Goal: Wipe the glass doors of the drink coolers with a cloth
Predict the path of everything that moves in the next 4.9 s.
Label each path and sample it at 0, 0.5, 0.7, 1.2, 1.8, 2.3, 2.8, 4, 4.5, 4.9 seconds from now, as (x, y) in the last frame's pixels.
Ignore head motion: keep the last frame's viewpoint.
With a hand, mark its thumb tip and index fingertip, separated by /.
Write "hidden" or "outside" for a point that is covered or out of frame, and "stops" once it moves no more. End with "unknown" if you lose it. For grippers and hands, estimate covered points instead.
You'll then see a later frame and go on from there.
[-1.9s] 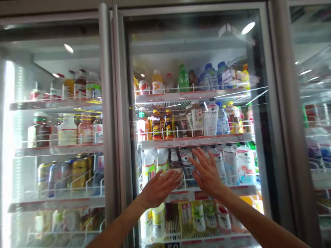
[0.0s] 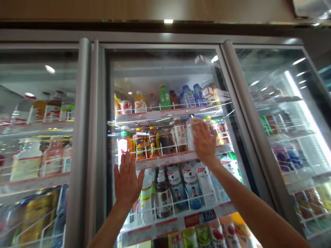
small off-white cloth: (198, 126) (226, 130) (176, 148) (213, 151) (198, 173) (188, 189) (228, 191) (156, 196) (124, 191) (126, 143)
left hand: (142, 168)/(132, 154) (141, 168)/(133, 155) (141, 171)/(133, 158) (152, 181)/(143, 168) (152, 207)/(144, 193) (153, 207)/(144, 193) (152, 206)/(144, 193) outside outside/(109, 235) (121, 207)/(109, 193)
right hand: (192, 136)/(191, 124) (213, 138)/(217, 126) (191, 157)/(187, 144) (209, 166)/(208, 154) (203, 189)/(201, 174) (199, 203)/(194, 188) (211, 209)/(210, 194) (158, 231)/(149, 216) (136, 205)/(122, 196) (132, 170)/(121, 160)

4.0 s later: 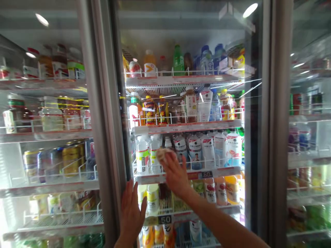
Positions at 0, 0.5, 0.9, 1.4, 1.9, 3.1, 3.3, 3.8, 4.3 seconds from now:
small off-white cloth: (164, 155) (138, 147) (138, 107) (192, 95) (252, 98) (202, 72) (208, 74) (182, 68) (128, 106)
left hand: (143, 198)/(136, 185) (138, 187)/(130, 174) (137, 158)/(127, 145) (149, 126)/(139, 112) (151, 126)/(140, 112) (151, 126)/(141, 112) (148, 123)/(140, 110) (140, 106)/(133, 95) (127, 101)/(117, 90)
right hand: (166, 178)/(159, 168) (148, 158)/(137, 151) (145, 132)/(134, 121) (195, 107)/(191, 97) (228, 110)/(231, 100) (202, 90)/(200, 78) (199, 90)/(197, 78) (180, 88)/(176, 75) (141, 111)/(130, 104)

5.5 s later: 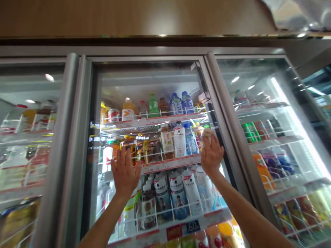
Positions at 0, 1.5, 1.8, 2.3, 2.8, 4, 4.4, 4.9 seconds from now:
small off-white cloth: (208, 136) (163, 240) outside (207, 244) (173, 213) (155, 234) (195, 190) (205, 191)
left hand: (139, 161)/(128, 148) outside/(139, 245) outside outside outside outside/(120, 241) (152, 238)/(148, 217) (153, 227)/(149, 209)
right hand: (201, 151)/(201, 140) outside/(170, 239) outside/(182, 244) outside/(198, 244) outside/(160, 238) (165, 243)/(155, 227) (195, 215)/(186, 200) (211, 205)/(206, 189)

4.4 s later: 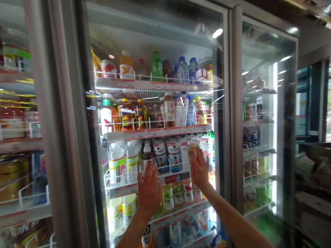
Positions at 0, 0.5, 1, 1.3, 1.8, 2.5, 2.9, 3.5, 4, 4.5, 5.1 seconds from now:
small off-white cloth: (193, 150) (201, 151) (209, 142) (190, 141) (209, 126) (205, 113) (188, 110) (207, 88) (156, 94) (137, 97) (159, 127)
left hand: (158, 180)/(157, 167) (159, 174)/(158, 161) (155, 168)/(151, 156) (150, 163)/(144, 151) (145, 158)/(139, 145) (141, 145)/(133, 130) (141, 135)/(133, 119) (133, 120)/(124, 105) (128, 114)/(119, 101) (145, 108)/(143, 96) (149, 134)/(156, 122)
right hand: (191, 167)/(186, 157) (204, 161)/(203, 150) (201, 156)/(200, 145) (191, 152)/(189, 141) (199, 140)/(201, 129) (195, 127)/(198, 115) (192, 121)/(191, 110) (191, 103)/(191, 92) (171, 102)/(166, 90) (140, 129)/(135, 113) (196, 120)/(196, 110)

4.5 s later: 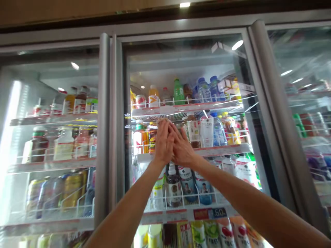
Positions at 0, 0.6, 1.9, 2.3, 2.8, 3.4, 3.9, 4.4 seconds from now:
small off-white cloth: (163, 123) (183, 150) (165, 130) (196, 118) (247, 168) (188, 154) (171, 157) (161, 145)
left hand: (170, 134)/(167, 122) (174, 157)/(180, 145) (177, 151)/(181, 139) (206, 138)/(211, 128) (231, 161)/(242, 156) (184, 166)/(193, 157) (166, 171)/(176, 163) (163, 163)/(171, 153)
right hand: (165, 153)/(161, 137) (227, 142)/(225, 129) (248, 140)/(246, 128) (251, 143)/(249, 129) (252, 141)/(253, 127) (232, 151)/(231, 139) (229, 151)/(226, 140) (229, 151)/(226, 140)

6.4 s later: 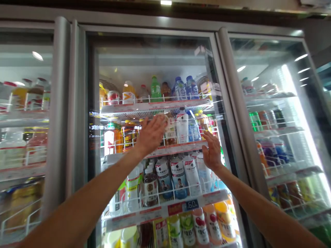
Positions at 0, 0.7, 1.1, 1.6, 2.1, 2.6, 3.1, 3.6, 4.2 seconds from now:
small off-white cloth: (162, 121) (155, 124) (130, 131) (145, 181) (129, 167) (170, 175) (155, 124) (188, 154) (171, 126)
left hand: (167, 141)/(174, 132) (156, 138)/(162, 128) (130, 141)/(135, 130) (133, 187)/(146, 179) (137, 192)/(145, 179) (158, 171)/(170, 163) (164, 144)/(170, 132) (178, 151)/(189, 144) (168, 157)/(160, 135)
right hand: (204, 146)/(202, 136) (205, 146)/(203, 136) (205, 147)/(203, 136) (206, 147)/(204, 137) (206, 147)/(204, 136) (206, 147)/(204, 136) (206, 146)/(204, 136) (207, 146)/(205, 135) (164, 139)/(169, 125)

